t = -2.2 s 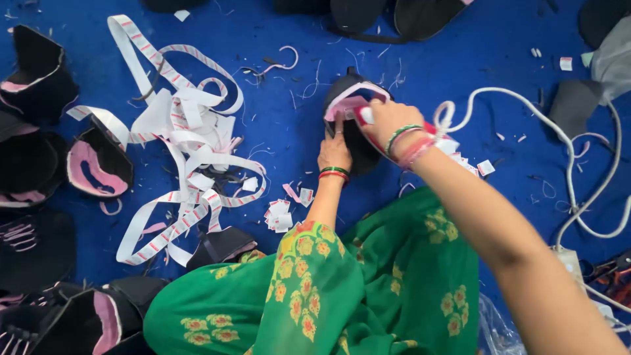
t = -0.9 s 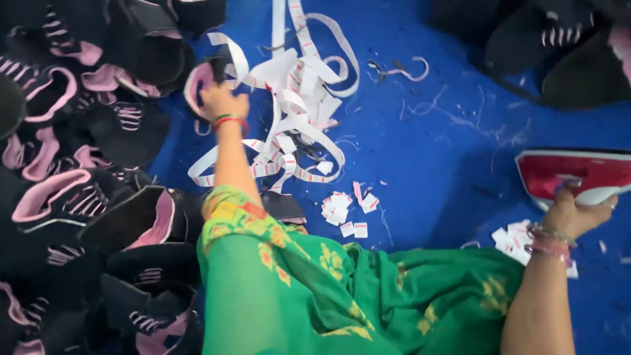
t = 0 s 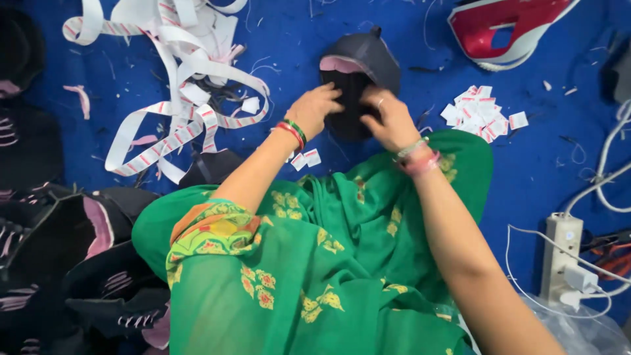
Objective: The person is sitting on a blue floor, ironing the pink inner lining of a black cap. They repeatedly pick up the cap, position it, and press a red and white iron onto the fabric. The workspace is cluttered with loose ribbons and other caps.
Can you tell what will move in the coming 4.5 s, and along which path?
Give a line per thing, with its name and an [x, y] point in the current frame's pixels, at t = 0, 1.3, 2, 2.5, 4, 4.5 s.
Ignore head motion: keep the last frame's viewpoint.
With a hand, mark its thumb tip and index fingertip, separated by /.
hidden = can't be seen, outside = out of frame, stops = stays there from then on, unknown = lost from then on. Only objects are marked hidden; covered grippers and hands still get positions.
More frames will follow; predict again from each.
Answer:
red and white iron: [505, 30] [505, 30] [505, 30] [505, 30] [493, 35] [419, 54]
black cap with pink lining: [357, 81] [378, 52] [378, 56] [378, 52] [367, 56] [371, 49]
left hand: [321, 113]/[339, 104] [371, 42]/[368, 37] [362, 80]/[373, 50] [361, 78]/[373, 47] [363, 82]/[368, 44] [362, 75]/[368, 43]
right hand: [368, 120]/[368, 98] [369, 111]/[391, 53] [380, 109]/[384, 54] [380, 109]/[383, 54] [484, 44]/[521, 16] [388, 53]/[401, 25]

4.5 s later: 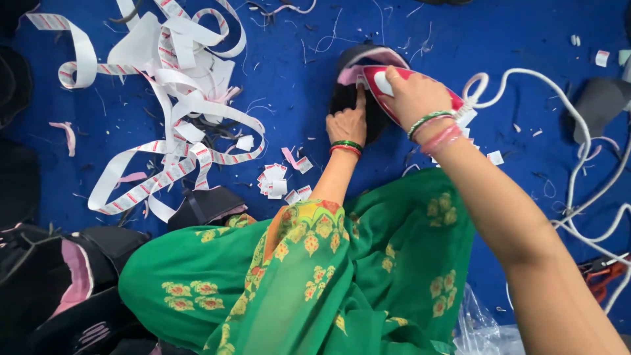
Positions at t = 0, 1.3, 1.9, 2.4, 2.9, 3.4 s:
red and white iron: [409, 97] [400, 117] [420, 122] [408, 122] [421, 122] [435, 117]
left hand: [355, 112]/[360, 85] [348, 120]/[346, 88] [345, 117]/[346, 78] [342, 120]/[348, 80] [346, 113]/[364, 80] [344, 120]/[352, 80]
right hand: [382, 95]/[392, 72] [379, 100]/[394, 83] [397, 102]/[406, 82] [382, 110]/[390, 91] [393, 102]/[404, 85] [401, 108]/[410, 93]

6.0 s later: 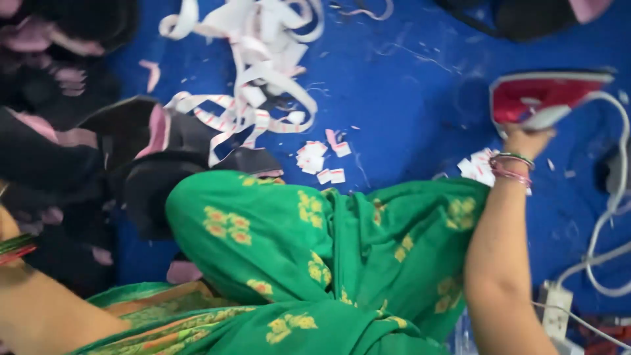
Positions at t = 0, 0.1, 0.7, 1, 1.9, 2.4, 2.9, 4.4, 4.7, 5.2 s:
red and white iron: [540, 99] [554, 103] stops
black cap with pink lining: hidden hidden [416, 107] [406, 109] [404, 112] [411, 113] [425, 107] [421, 103] [420, 102] [412, 104]
right hand: [510, 125]/[550, 120] [492, 137]/[521, 129] [430, 125]/[436, 121] [428, 129]/[447, 128] [398, 150]/[424, 101] [401, 151]/[431, 102] [406, 153]/[428, 104] [408, 145]/[421, 93] [411, 144]/[428, 97] [526, 123]/[564, 124]

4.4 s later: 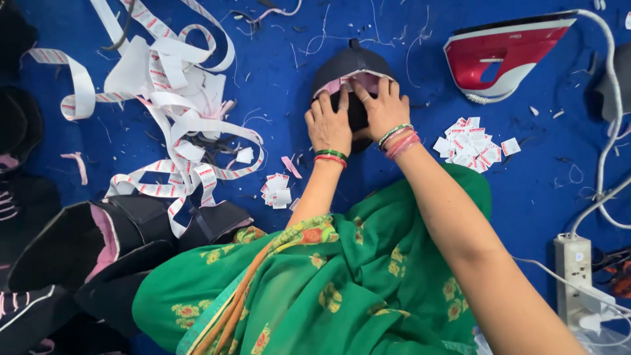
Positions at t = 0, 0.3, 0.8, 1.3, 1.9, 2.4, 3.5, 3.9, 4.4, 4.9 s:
red and white iron: [501, 57] [501, 57] [501, 57] [417, 119] [383, 106] [380, 96] [389, 111] [375, 111] [397, 114] [383, 120]
left hand: [339, 111]/[343, 83] [341, 108]/[342, 82] [336, 115]/[337, 80] [335, 115]/[336, 80] [333, 113]/[337, 80] [332, 111]/[332, 92] [332, 117]/[319, 80] [328, 116]/[320, 80] [327, 115]/[325, 77] [329, 114]/[329, 73]
right hand: [358, 138]/[352, 79] [361, 136]/[361, 81] [473, 82]/[514, 72] [388, 113]/[401, 77] [354, 92]/[370, 73] [354, 88]/[368, 67] [364, 116]/[374, 93] [350, 113]/[356, 84] [368, 106]/[384, 85] [360, 115]/[368, 89]

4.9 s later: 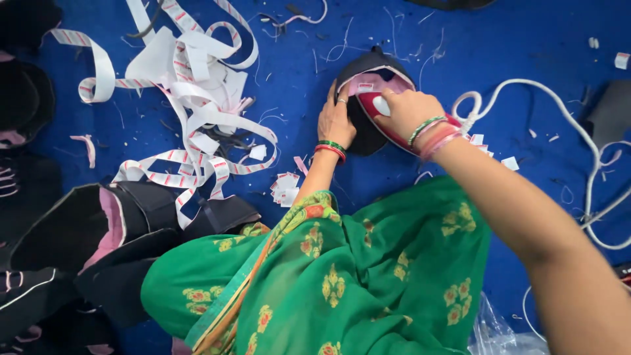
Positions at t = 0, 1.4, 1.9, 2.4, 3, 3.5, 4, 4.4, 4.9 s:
red and white iron: [399, 118] [500, 85] [498, 93] [491, 84] stops
black cap with pink lining: [75, 229] [75, 229] [61, 241] [21, 82] [350, 119] [361, 134] [367, 121] [362, 114] [369, 105]
black cap with pink lining: [150, 207] hidden [140, 204] outside outside outside outside [106, 192] [106, 192]
left hand: [343, 117]/[348, 78] [258, 110]/[253, 67] [90, 196]/[84, 183] outside [266, 65]/[267, 40] [296, 26]/[291, 1] outside [334, 123]/[349, 112] [361, 121]/[377, 96]
right hand: [375, 117]/[384, 94] [480, 94]/[505, 83] [464, 109]/[505, 95] [376, 150]/[381, 132] [366, 135]/[367, 118] [384, 142]/[408, 120] [357, 166]/[386, 116] [358, 158]/[370, 116] [471, 158]/[474, 150]

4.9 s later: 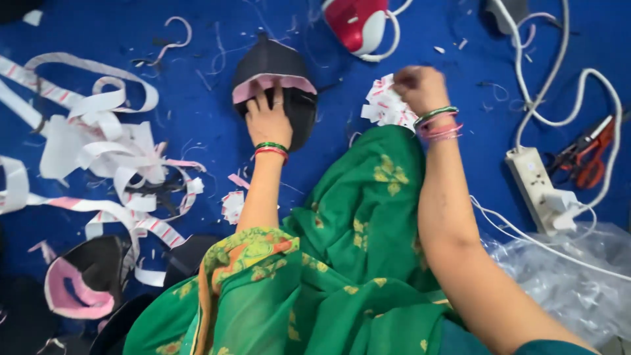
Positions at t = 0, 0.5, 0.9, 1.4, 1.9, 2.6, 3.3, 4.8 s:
red and white iron: [357, 22] [357, 22] [357, 22] [357, 22] [357, 22] [357, 22] [357, 22] [290, 97]
black cap with pink lining: [274, 94] [274, 86] [263, 88] [261, 109] [265, 111] [265, 106] [261, 104] [255, 88]
small white label: hidden [395, 86] [297, 123] [260, 95] [261, 98] [260, 95] [257, 93] hidden
left hand: [279, 111]/[278, 82] [284, 119]/[284, 89] [292, 119]/[294, 114] [249, 91]/[249, 93] [257, 101]/[253, 99] [264, 120]/[257, 98] [262, 119]/[254, 96] [258, 106]/[247, 83]
right hand: [389, 93]/[389, 84] [399, 89]/[400, 83] [302, 115]/[301, 111] [278, 137]/[272, 101] [278, 136]/[269, 98] [280, 129]/[269, 98] [285, 119]/[282, 96] [262, 93]/[266, 71]

